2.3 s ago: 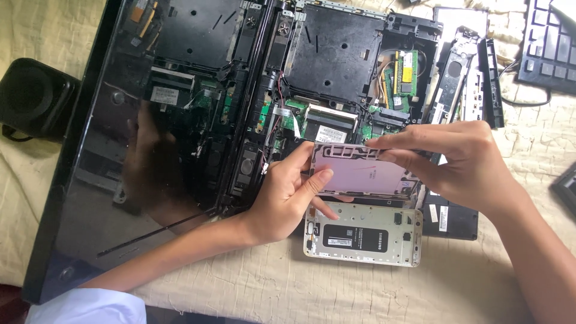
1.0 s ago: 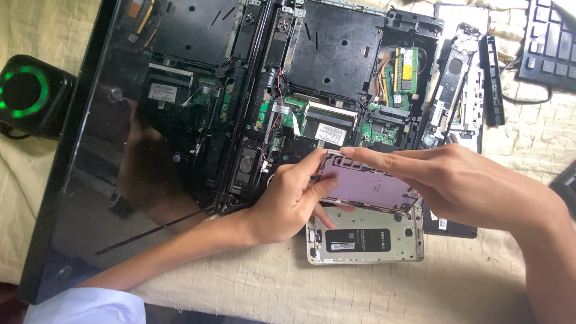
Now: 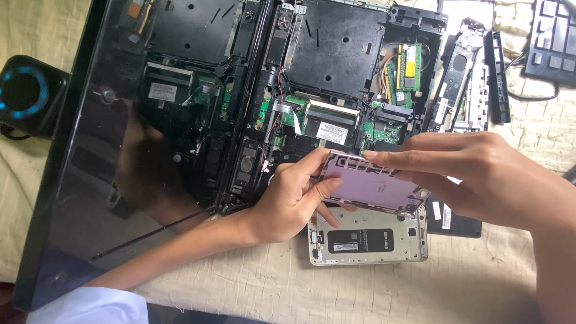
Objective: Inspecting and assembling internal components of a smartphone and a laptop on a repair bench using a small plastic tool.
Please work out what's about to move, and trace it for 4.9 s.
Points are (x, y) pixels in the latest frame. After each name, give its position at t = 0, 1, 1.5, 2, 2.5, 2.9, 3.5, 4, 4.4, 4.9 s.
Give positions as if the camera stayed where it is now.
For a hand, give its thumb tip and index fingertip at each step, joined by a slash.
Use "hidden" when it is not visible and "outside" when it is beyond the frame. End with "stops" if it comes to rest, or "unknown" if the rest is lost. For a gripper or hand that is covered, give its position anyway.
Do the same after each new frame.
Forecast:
pink phone back cover: (371, 184) (423, 148) (475, 108) (548, 53) stops
Samsung phone chassis with battery: (367, 237) (367, 237) (367, 237) (367, 237) (367, 237) (371, 234) (372, 185) (348, 156) (349, 154) (359, 149)
small white tool: hidden (485, 164) (485, 164) (485, 164) (485, 164) (484, 158) (483, 150) (482, 144) (497, 165) (535, 159)
left hand: (339, 182)/(343, 175) (333, 179)/(338, 160) (334, 181)/(346, 195) (335, 189)/(349, 204) (372, 278)/(379, 231) (335, 252)/(375, 215) (357, 230)/(351, 177) (341, 192)/(337, 144) (340, 186)/(346, 140) (345, 187)/(341, 140)
right hand: (407, 177)/(371, 157) (483, 133)/(471, 127) unknown

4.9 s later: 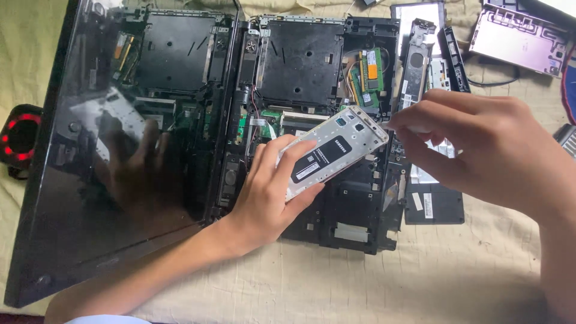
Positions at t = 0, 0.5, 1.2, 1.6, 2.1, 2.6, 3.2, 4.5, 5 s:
Samsung phone chassis with battery: (330, 151) (304, 129) (347, 178) (356, 199) (355, 196) (348, 192) (321, 174) (351, 181) (349, 182)
small white tool: (423, 136) (445, 140) (397, 186) (382, 211) (362, 245) (373, 240) (404, 198) (394, 231) (394, 238)
pink phone frame piece with camera window: hidden (322, 90) (364, 152) (368, 189) (369, 193) (374, 185) (357, 148) stops
pink U-shaped phone frame piece: hidden (293, 167) (308, 212) (322, 233) (320, 236) (310, 236) (290, 190) (311, 177) (310, 176)
left hand: (319, 187)/(309, 144) (266, 163)/(298, 131) (322, 205)/(330, 174) (332, 215)/(343, 195) (334, 211)/(344, 194) (322, 213)/(342, 197) (300, 193)/(314, 166) (344, 227)/(309, 140) (336, 214)/(311, 141)
right hand: (402, 139)/(399, 136) (451, 134)/(454, 131) (414, 189)/(424, 175) (329, 245)/(367, 234) (351, 240)/(356, 239) (363, 224)/(383, 253) (390, 197)/(394, 198) (371, 223)/(392, 229) (365, 232)/(382, 226)

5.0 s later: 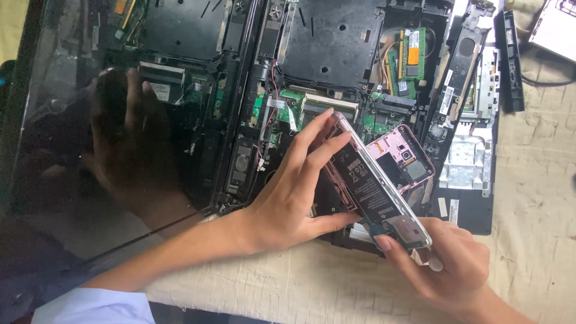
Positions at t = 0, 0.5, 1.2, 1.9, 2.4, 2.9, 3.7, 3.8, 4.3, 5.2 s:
Samsung phone chassis with battery: (374, 183) (374, 185) (368, 191) (422, 179) (439, 182) (412, 243) (380, 193) (370, 185) (369, 180) (393, 186)
small white tool: (432, 261) (431, 263) (421, 266) (505, 252) (540, 209) (505, 217) (477, 228) (467, 215) (469, 207) (490, 207)
pink U-shaped phone frame piece: (337, 176) (336, 177) (331, 173) (324, 144) (327, 144) (327, 130) stops
left hand: (359, 218)/(344, 137) (357, 211)/(347, 140) (353, 210)/(344, 155) (320, 175)/(327, 127) (337, 205)/(340, 189) (360, 242)/(378, 242) (338, 203)/(337, 202) (334, 192)/(326, 205) (330, 178)/(335, 173) (321, 179)/(315, 197)
right hand: (384, 238)/(404, 233) (381, 240)/(403, 235) (380, 238)/(398, 236) (462, 219)/(470, 212) (513, 183)/(495, 192) (472, 210)/(449, 203) (456, 195)/(422, 211) (435, 203)/(414, 208) (437, 184)/(437, 171) (471, 176)/(465, 202)

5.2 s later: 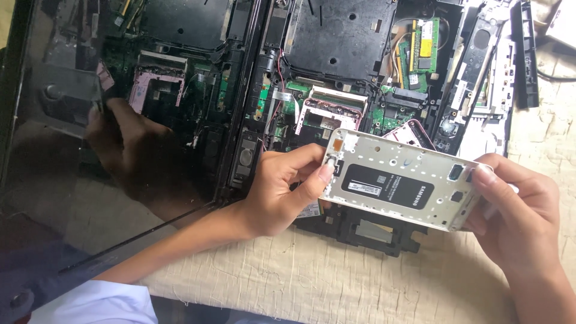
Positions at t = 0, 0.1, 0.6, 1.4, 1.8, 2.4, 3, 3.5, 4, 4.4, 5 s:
Samsung phone chassis with battery: (400, 180) (402, 179) (407, 186) (407, 190) (409, 188) (409, 189) (404, 188) (404, 186) (411, 186) (499, 150) (481, 159)
small white tool: (500, 202) (497, 203) (513, 204) (517, 206) (522, 204) (517, 201) (515, 201) (515, 199) (522, 197) hidden hidden
left hand: (327, 172)/(319, 191) (327, 170)/(318, 191) (332, 177)/(328, 194) (331, 177)/(328, 195) (330, 177)/(330, 194) (330, 184)/(330, 195) (330, 183)/(344, 183) (329, 176)/(330, 190) (332, 177)/(332, 192) (317, 174)/(345, 160) (322, 170)/(339, 172)
right hand: (480, 171)/(473, 197) (476, 172)/(469, 199) (490, 180)/(479, 203) (491, 183)/(476, 203) (495, 181)/(479, 201) (492, 176)/(475, 197) (490, 175)/(474, 193) (489, 173)/(474, 194) (492, 173)/(483, 198) (568, 186)/(563, 160) (564, 208)/(565, 215)

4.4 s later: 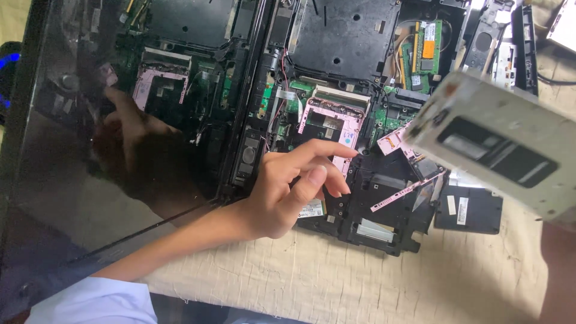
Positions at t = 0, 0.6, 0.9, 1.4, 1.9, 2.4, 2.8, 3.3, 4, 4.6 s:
Samsung phone chassis with battery: (500, 151) (481, 160) (449, 209) (429, 221) (426, 225) (422, 210) (421, 208) (420, 204) (418, 157) (434, 168)
small white tool: hidden hidden hidden (550, 212) (547, 212) (539, 210) (539, 208) (539, 200) (514, 202) (543, 210)
left hand: (322, 172)/(349, 159) (327, 168)/(343, 170) (331, 173)/(340, 183) (351, 221)/(319, 224) (340, 243)/(331, 241) (340, 189)/(313, 217) (345, 190)/(314, 215) (351, 199)/(324, 218) (343, 170)/(328, 196) (359, 198)/(361, 193)
right hand: (568, 187)/(563, 162) (563, 210)/(564, 217) (552, 202)/(544, 216) (521, 198)/(503, 222) (513, 199)/(494, 219) (507, 200)/(492, 219) (502, 193)/(491, 215) (503, 179)/(495, 207) (482, 176)/(480, 206) (514, 190)/(495, 209)

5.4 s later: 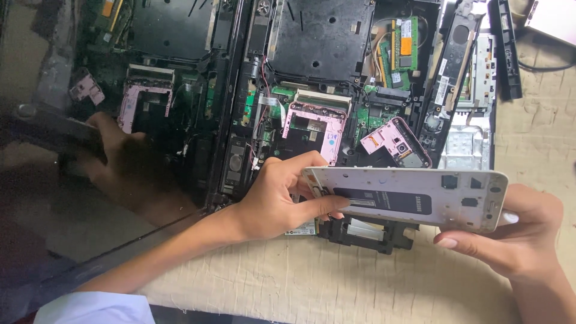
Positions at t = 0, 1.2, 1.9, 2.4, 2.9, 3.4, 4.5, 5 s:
Samsung phone chassis with battery: (405, 196) (377, 205) (366, 211) (365, 210) (364, 211) (363, 213) (360, 216) (358, 218)
small white tool: (507, 218) (474, 211) (460, 208) (457, 207) (457, 200) (460, 200) (457, 207) (453, 206)
left hand: (344, 207)/(340, 188) (343, 219)/(309, 220) (343, 213)/(306, 217) (342, 213)/(304, 216) (343, 214)/(305, 217) stops
right hand: (440, 240)/(455, 219) (449, 194)/(427, 176) (430, 191)/(409, 178) (426, 188)/(408, 176) (423, 188)/(406, 180) (425, 186)/(407, 185) (427, 188)/(410, 195) (424, 186)/(410, 203)

